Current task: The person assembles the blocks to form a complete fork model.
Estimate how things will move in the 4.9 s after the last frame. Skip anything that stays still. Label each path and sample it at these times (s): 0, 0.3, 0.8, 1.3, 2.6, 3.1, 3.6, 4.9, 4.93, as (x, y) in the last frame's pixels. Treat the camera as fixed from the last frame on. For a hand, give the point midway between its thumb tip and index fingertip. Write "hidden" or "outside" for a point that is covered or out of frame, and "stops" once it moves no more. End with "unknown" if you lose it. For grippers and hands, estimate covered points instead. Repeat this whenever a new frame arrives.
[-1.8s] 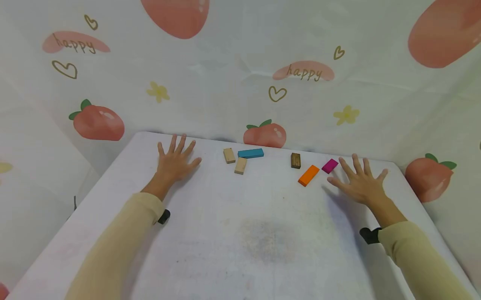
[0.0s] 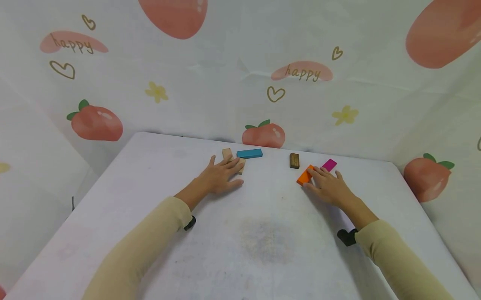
light wooden block: (240, 166) (241, 166) (244, 173) (250, 183) (261, 195) (273, 208) (276, 210) (276, 216) (276, 216)
orange block: (306, 175) (305, 175) (303, 179) (298, 182) (288, 183) (282, 182) (279, 184) (276, 191) (276, 190)
left hand: (241, 172) (241, 173) (244, 182) (250, 194) (255, 210) (269, 225) (271, 226) (272, 232) (272, 232)
right hand: (305, 178) (305, 179) (302, 184) (297, 188) (288, 187) (282, 187) (279, 190) (275, 198) (275, 198)

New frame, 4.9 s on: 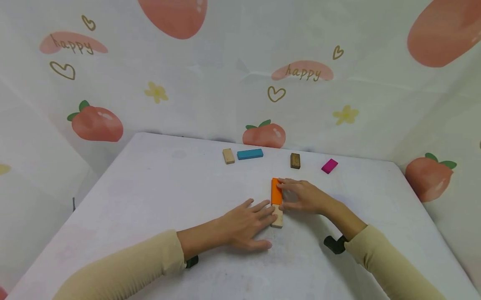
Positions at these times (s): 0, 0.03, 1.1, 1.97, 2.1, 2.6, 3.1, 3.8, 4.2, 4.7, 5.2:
blue block: (250, 153) (250, 153) (250, 153) (250, 153) (250, 153) (250, 153) (250, 153) (254, 157) (255, 158) (266, 165) (277, 174)

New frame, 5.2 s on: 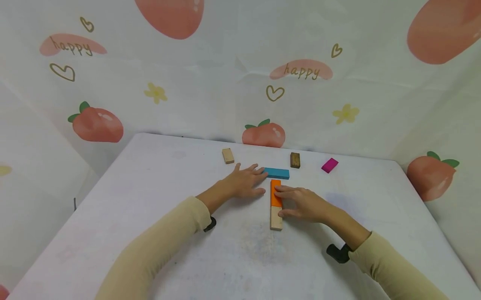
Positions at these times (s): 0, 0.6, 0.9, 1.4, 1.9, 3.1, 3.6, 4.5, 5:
light wooden block: (228, 156) (228, 156) (228, 156) (228, 156) (228, 156) (229, 156) (229, 156) (244, 158) (252, 160)

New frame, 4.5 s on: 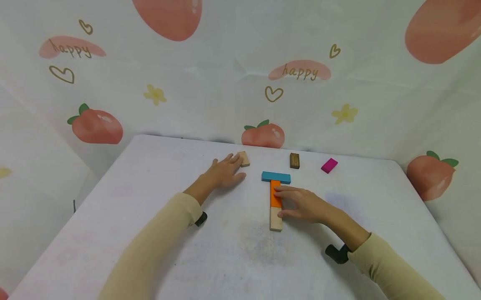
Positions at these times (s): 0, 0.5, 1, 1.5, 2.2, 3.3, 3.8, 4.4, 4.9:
light wooden block: (243, 158) (251, 161) hidden hidden (263, 164) hidden hidden (263, 164) (263, 164)

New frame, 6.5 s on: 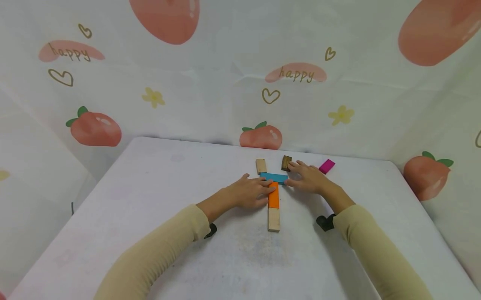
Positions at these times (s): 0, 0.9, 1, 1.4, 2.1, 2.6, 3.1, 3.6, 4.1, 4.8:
dark brown block: (286, 163) (274, 166) stops
magenta block: (327, 167) (327, 167) (327, 167) (327, 167) (327, 167) (327, 167) (327, 167) (325, 168) (326, 167) (308, 166)
right hand: (285, 174) (275, 179) (276, 179) (276, 180) (275, 180) (276, 178) (282, 175) (320, 170) (326, 173) (309, 175)

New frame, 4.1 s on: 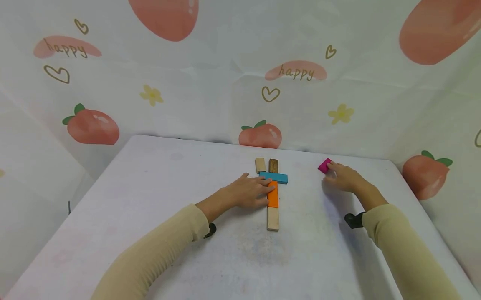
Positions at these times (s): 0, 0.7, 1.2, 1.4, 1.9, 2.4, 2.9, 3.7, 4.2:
magenta block: (325, 166) (308, 165) (297, 166) (293, 167) (288, 169) stops
right hand: (326, 172) (308, 174) (297, 175) (293, 176) (289, 179) (288, 179) (288, 178) stops

